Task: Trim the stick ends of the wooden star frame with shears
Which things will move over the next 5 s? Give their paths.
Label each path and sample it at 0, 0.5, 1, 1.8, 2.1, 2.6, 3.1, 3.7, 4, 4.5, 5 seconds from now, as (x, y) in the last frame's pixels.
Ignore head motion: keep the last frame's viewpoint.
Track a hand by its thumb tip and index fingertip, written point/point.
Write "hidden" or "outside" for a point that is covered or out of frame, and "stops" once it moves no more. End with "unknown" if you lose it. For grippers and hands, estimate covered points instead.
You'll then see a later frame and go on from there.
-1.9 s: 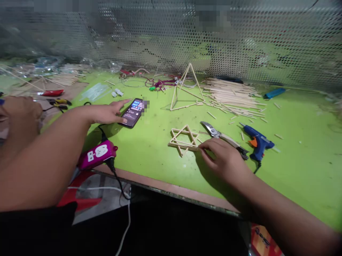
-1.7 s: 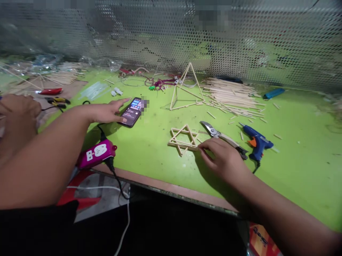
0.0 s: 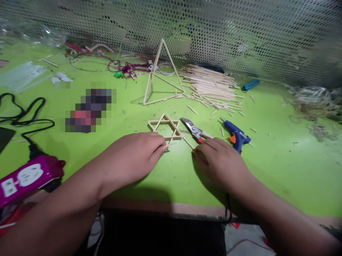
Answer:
red-handled pruning shears: (196, 132) (196, 132) (196, 132) (196, 132) (196, 132) (196, 132) (196, 132) (196, 132) (196, 132) (198, 134) (226, 126)
short wooden stick: (166, 149) (175, 136) (181, 143) (189, 148) (188, 148) (190, 147) (193, 150) (188, 163) (187, 158) (184, 149) (181, 141)
short wooden stick: (189, 144) (195, 150) (206, 145) (197, 153) (196, 155) (198, 153) (201, 155) (193, 168) (192, 163) (188, 151) (184, 142)
left hand: (166, 146)/(161, 155) (187, 136)/(182, 131) (191, 146)/(189, 136) (193, 152)/(192, 147) (193, 152)/(194, 149) (197, 155)/(195, 150) (201, 161)/(198, 153) (204, 164)/(194, 160) (201, 160)/(193, 157) (195, 152)/(190, 147) (190, 148)/(186, 142)
right hand: (197, 152)/(198, 155) (211, 154)/(209, 157) (198, 153)/(196, 146) (196, 150)/(196, 149) (195, 155)/(191, 154) (195, 151)/(194, 154) (196, 154)/(195, 156) (192, 154)/(194, 151) (198, 144)/(197, 146) (209, 149)/(208, 145) (226, 136)/(231, 141)

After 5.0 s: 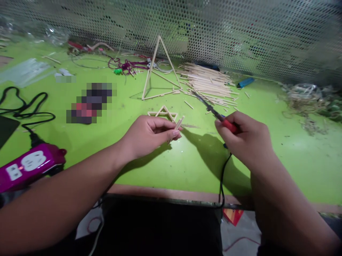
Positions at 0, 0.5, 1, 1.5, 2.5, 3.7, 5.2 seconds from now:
red-handled pruning shears: (219, 117) (215, 124) (206, 131) (205, 133) (211, 140) (220, 123) (210, 133)
short wooden stick: (176, 129) (176, 125) (176, 128) (176, 128) (179, 133) (168, 125) (174, 131)
short wooden stick: (178, 127) (179, 123) (179, 127) (179, 127) (182, 132) (170, 124) (177, 130)
left hand: (184, 135)/(181, 131) (181, 130)/(180, 126) (182, 132)/(183, 127) (179, 131)/(182, 126) (180, 136)/(184, 133) (176, 122)/(175, 120) (179, 134)/(185, 132)
right hand: (219, 126)/(224, 130) (219, 137)/(210, 135) (215, 143)/(204, 140) (214, 144)/(203, 140) (211, 146)/(216, 149) (215, 139)/(221, 132) (214, 148)/(215, 151)

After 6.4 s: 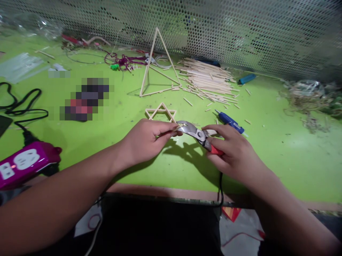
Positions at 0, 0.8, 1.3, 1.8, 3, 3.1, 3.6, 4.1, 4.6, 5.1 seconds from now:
red-handled pruning shears: (202, 137) (207, 134) (204, 135) (203, 135) (204, 136) (204, 136) (206, 138) (210, 132) (207, 135) (208, 137)
right hand: (208, 149)/(208, 152) (212, 146)/(210, 147) (211, 146)/(210, 148) (211, 147)/(210, 151) (206, 145)/(207, 137) (209, 145)/(211, 141) (212, 147)/(221, 148) (213, 142)/(215, 132) (210, 144)/(212, 135) (212, 145)/(218, 144)

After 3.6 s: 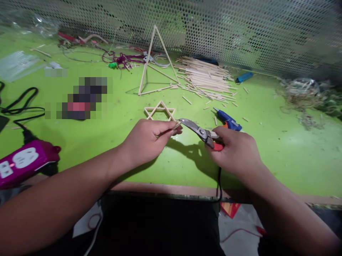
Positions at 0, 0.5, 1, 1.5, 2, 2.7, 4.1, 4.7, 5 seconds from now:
red-handled pruning shears: (204, 135) (209, 129) (205, 133) (206, 135) (208, 130) (205, 134) (211, 137) (206, 133) (205, 134)
left hand: (177, 131)/(184, 128) (178, 131)/(184, 128) (179, 132)/(186, 129) (178, 133)/(186, 131) (179, 131)/(184, 130) (178, 133)/(187, 131) (179, 134)/(188, 135) (179, 135)/(188, 132) (179, 134)/(186, 131)
right hand: (210, 144)/(219, 145) (212, 139)/(214, 129) (209, 141)/(210, 133) (210, 142)/(216, 141) (211, 139)/(214, 131) (209, 142)/(210, 134) (214, 143)/(227, 148) (208, 142)/(211, 133) (207, 142)/(210, 135)

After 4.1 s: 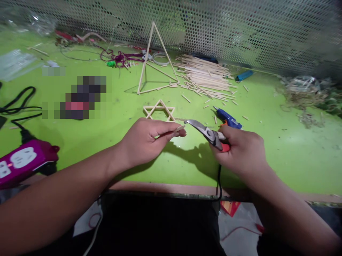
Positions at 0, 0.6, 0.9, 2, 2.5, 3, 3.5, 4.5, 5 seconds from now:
red-handled pruning shears: (210, 135) (206, 132) stops
left hand: (178, 132)/(187, 134) (178, 133)/(187, 131) (178, 132)/(186, 130) (181, 132)/(186, 127) (180, 131)/(186, 126) (180, 130)/(186, 126) (176, 129)/(185, 125) (179, 130)/(184, 124) (179, 131)/(182, 125)
right hand: (213, 142)/(227, 146) (208, 140)/(210, 131) (207, 141)/(210, 134) (207, 140)/(210, 133) (207, 141)/(210, 134) (207, 142)/(209, 134) (206, 141)/(209, 134) (204, 142)/(213, 142) (206, 141)/(218, 145)

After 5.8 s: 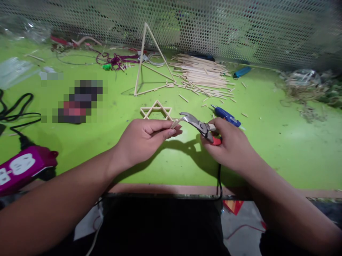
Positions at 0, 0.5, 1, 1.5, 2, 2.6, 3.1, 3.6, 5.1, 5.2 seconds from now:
red-handled pruning shears: (205, 129) (204, 131) (203, 131) (203, 132) (203, 131) (203, 131) (203, 132) (205, 133) (188, 126) (188, 126)
short wooden stick: (173, 125) (173, 128) (173, 128) (173, 125) (172, 125) (173, 125) (173, 125) (173, 126) (181, 136) (182, 137)
short wooden stick: (175, 124) (175, 127) (175, 128) (175, 125) (174, 125) (175, 125) (175, 125) (175, 126) (183, 136) (184, 137)
left hand: (176, 131)/(181, 125) (178, 132)/(184, 128) (179, 134)/(184, 129) (175, 130)/(180, 125) (176, 131)/(179, 124) (177, 130)/(179, 124) (177, 130)/(178, 123) (177, 131)/(179, 125) (192, 143)/(191, 140) (194, 145)/(192, 141)
right hand: (205, 140)/(209, 134) (205, 141)/(208, 135) (204, 141)/(207, 134) (205, 142)/(207, 135) (205, 141)/(208, 136) (204, 141)/(208, 135) (204, 142)/(209, 137) (204, 142)/(215, 143) (191, 138)/(185, 133) (189, 137)/(184, 134)

